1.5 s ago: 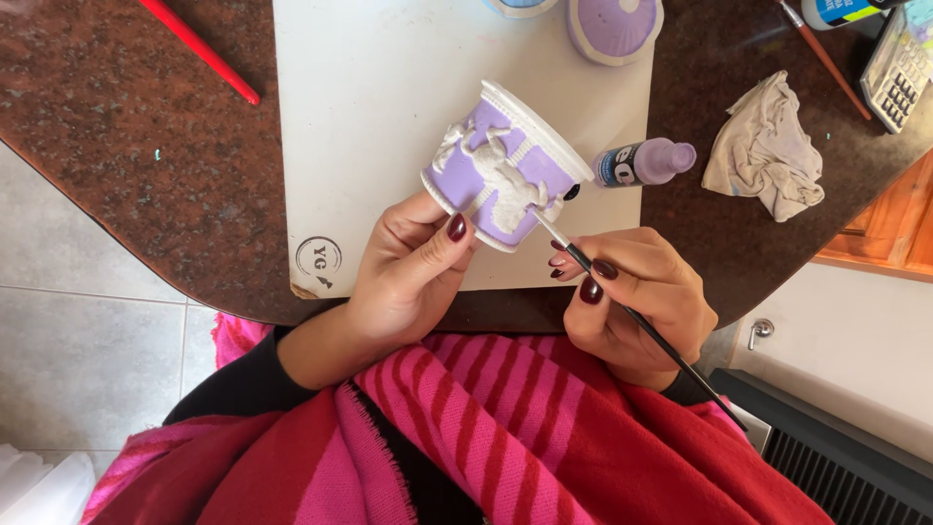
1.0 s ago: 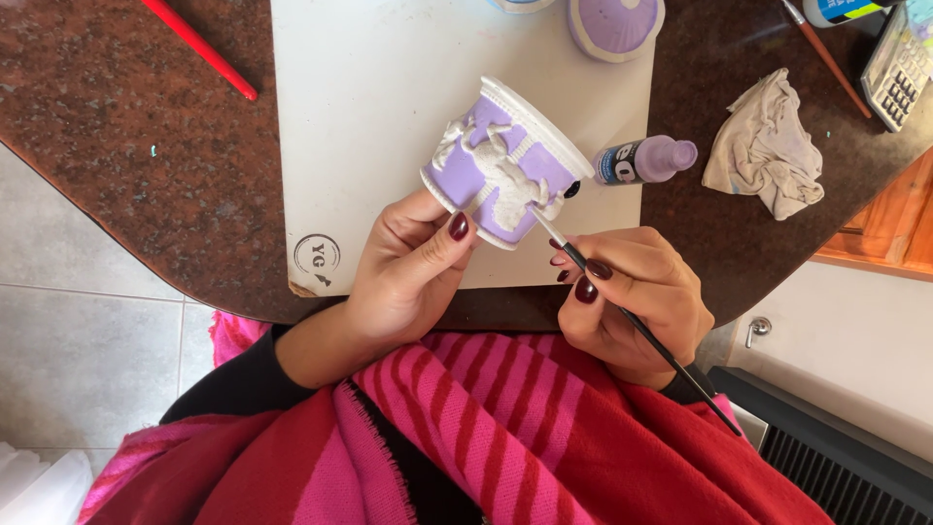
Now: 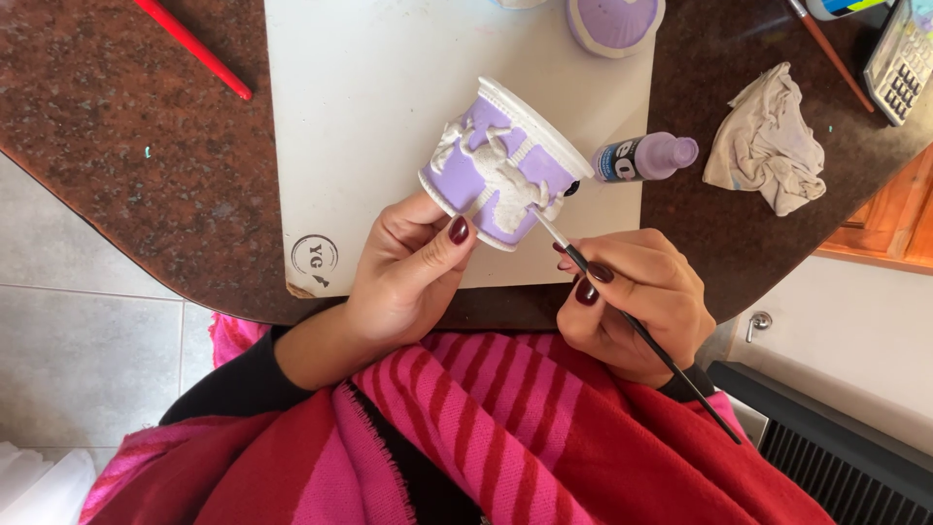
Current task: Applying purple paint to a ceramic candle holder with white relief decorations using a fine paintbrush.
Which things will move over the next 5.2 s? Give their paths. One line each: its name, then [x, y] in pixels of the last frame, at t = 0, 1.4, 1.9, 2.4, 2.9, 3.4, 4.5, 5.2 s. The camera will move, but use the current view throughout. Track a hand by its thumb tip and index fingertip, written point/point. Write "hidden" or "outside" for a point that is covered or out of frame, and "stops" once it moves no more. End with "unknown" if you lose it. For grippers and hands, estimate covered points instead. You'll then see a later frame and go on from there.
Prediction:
right hand: [579, 265]/[606, 272] [578, 259]/[595, 260] [569, 256]/[591, 258] [590, 268]/[610, 270] [576, 261]/[586, 258] [581, 256]/[592, 255] [589, 261]/[600, 262] [590, 267]/[604, 264]

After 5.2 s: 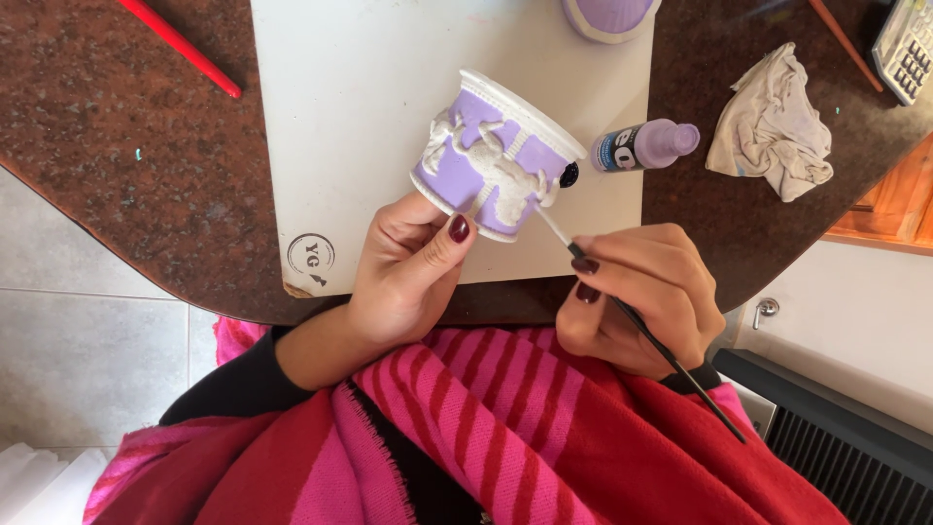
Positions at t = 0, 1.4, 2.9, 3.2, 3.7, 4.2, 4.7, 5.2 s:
purple and white ceramic candle holder: [496, 156] [503, 157] [498, 159] [500, 159] [496, 158] [532, 179] [550, 79] [525, 60]
black-handled fine paintbrush: [637, 321] [634, 331] [621, 333] [612, 321] [614, 338] [889, 251] [868, 75] [812, 39]
left hand: [462, 228]/[489, 197] [435, 191]/[473, 157] [418, 181]/[471, 159] [418, 183]/[464, 180] [413, 182]/[464, 171] [468, 164]/[511, 169] [489, 29]/[525, 23] outside/[507, 14]
right hand: [586, 261]/[600, 258] [567, 259]/[589, 284] [574, 271]/[594, 299] [561, 265]/[586, 287] [560, 270]/[584, 302] [898, 241]/[888, 232] [843, 79]/[828, 67] [715, 69]/[702, 77]

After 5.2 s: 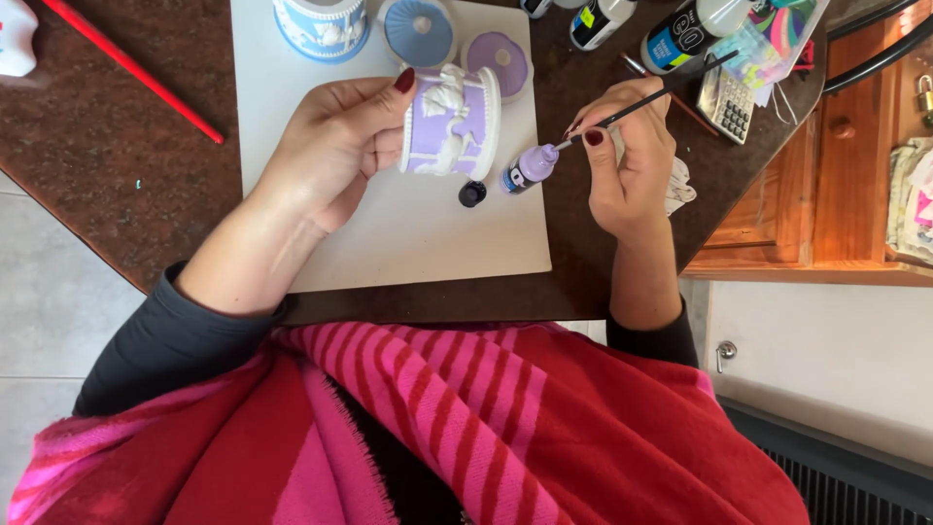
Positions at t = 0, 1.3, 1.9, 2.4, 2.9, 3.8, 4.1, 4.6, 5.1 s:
purple and white ceramic candle holder: [450, 122] [442, 141] [442, 136] [437, 133] [438, 136] [432, 147] stops
black-handled fine paintbrush: [646, 99] [646, 144] [642, 141] [631, 149] [632, 158] [619, 131] [614, 132] [610, 141] [615, 133]
left hand: [402, 80]/[435, 92] [375, 148]/[427, 145] [377, 149]/[420, 156] [374, 144]/[424, 135] [376, 141]/[430, 128] [391, 164]/[433, 140] stops
right hand: [587, 122]/[582, 129] [557, 162]/[590, 144] [557, 146]/[594, 138] [535, 155]/[577, 136] [540, 169]/[578, 149] [524, 150]/[560, 144] [517, 148]/[548, 150] [507, 149]/[541, 154] [520, 142]/[554, 143]

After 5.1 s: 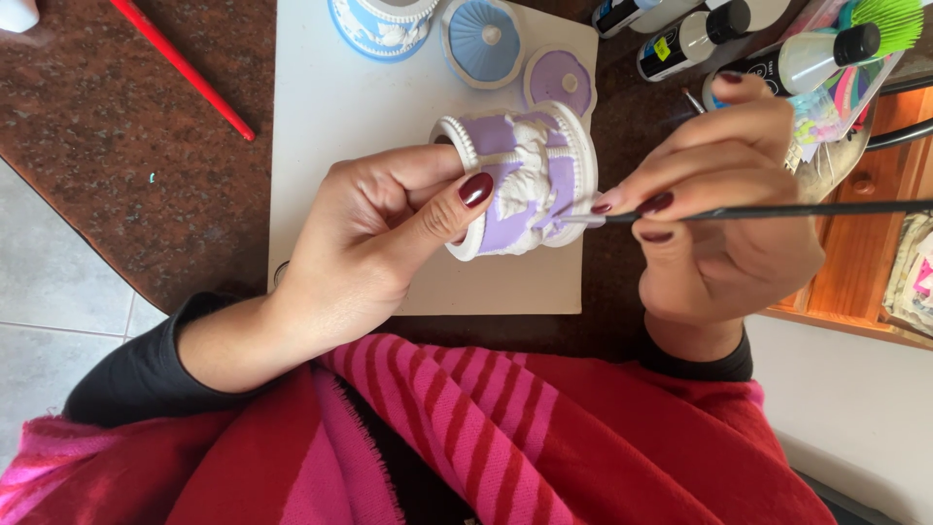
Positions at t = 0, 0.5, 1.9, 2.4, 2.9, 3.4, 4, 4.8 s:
purple and white ceramic candle holder: [518, 181] [518, 179] [541, 135] [540, 139] [542, 143] [535, 144] [527, 135] [518, 128]
black-handled fine paintbrush: [748, 213] [745, 208] [702, 355] [695, 355] [694, 357] [699, 357] [702, 318] [630, 283]
left hand: [475, 192]/[517, 172] [473, 191]/[513, 167] [496, 259]/[512, 205] [499, 264]/[512, 208] [503, 270]/[512, 228] [499, 269]/[511, 228] [472, 243]/[493, 176] [462, 228]/[483, 169]
right hand: [636, 202]/[665, 205] [632, 200]/[657, 202] [662, 332]/[706, 319] [668, 328]/[710, 315] [668, 333]/[706, 318] [669, 327]/[705, 307] [718, 312]/[715, 290] [610, 263]/[639, 265]

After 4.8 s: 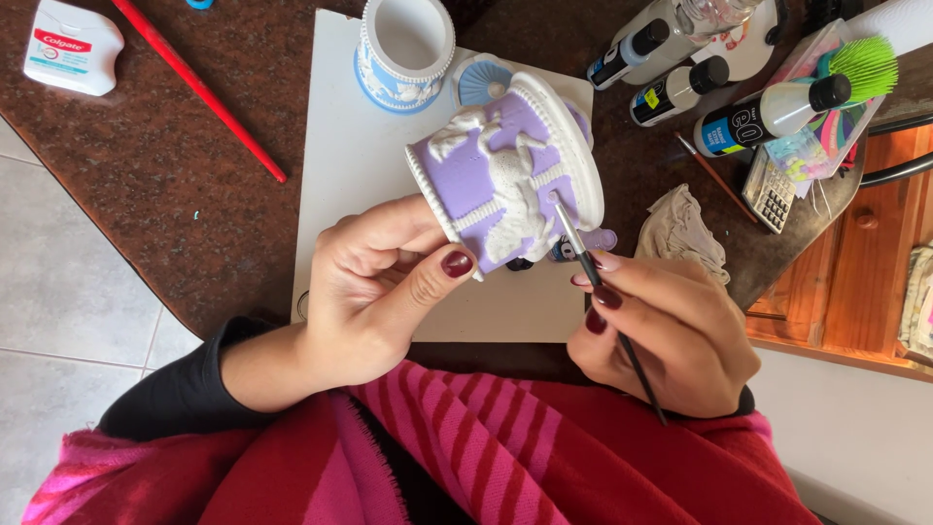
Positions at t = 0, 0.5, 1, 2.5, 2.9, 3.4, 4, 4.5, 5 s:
black-handled fine paintbrush: [609, 308] [699, 338] [649, 335] [657, 329] [659, 329] [666, 345] [670, 358] [666, 356] [663, 340]
left hand: [458, 262]/[475, 210] [473, 278]/[480, 233] [485, 280]/[487, 238] [488, 279]/[492, 237] [491, 280]/[494, 238] [488, 279]/[492, 237] [471, 268]/[484, 220] [469, 268]/[482, 220] [483, 273]/[496, 226]
right hand: [591, 290]/[616, 291] [668, 306]/[689, 289] [606, 292]/[624, 279] [615, 287]/[638, 271] [621, 279]/[639, 269] [628, 298]/[648, 281] [628, 311]/[640, 290] [622, 306]/[634, 288] [620, 289]/[636, 279]

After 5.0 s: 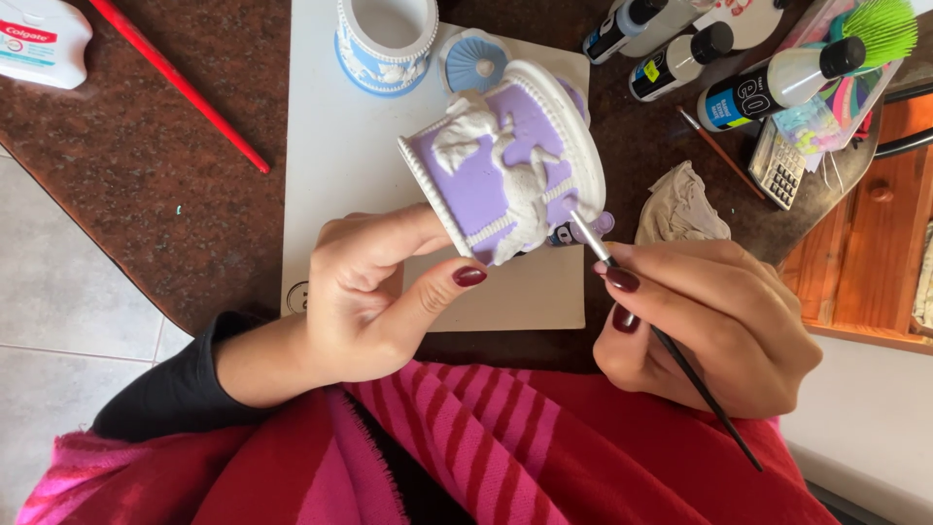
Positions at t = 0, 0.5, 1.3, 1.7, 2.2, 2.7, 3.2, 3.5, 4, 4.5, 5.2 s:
purple and white ceramic candle holder: [503, 163] [505, 171] [507, 175] [514, 191] [516, 204] [515, 205] [510, 194] [506, 192] [499, 184] [508, 192] [511, 198]
black-handled fine paintbrush: [662, 335] [664, 347] [659, 354] [743, 286] [731, 223] [741, 233] [714, 340] [702, 356] [731, 277] [748, 228] [796, 219]
left hand: [474, 268]/[486, 220] [475, 271]/[488, 226] [474, 272]/[488, 224] [460, 258]/[484, 218] [462, 251]/[490, 213] [461, 250]/[494, 206] [459, 242]/[487, 211] [457, 239]/[486, 204] [439, 211]/[475, 175] [464, 207]/[493, 168] [466, 208]/[499, 171]
right hand: [617, 282]/[633, 272] [619, 297]/[634, 279] [609, 300]/[620, 286] [708, 284]/[699, 253] [675, 229]/[653, 207] [679, 220]/[662, 202] [636, 283]/[652, 256] [616, 285]/[625, 261] [749, 259]/[746, 244] [671, 217]/[661, 221] [757, 214]/[740, 210]

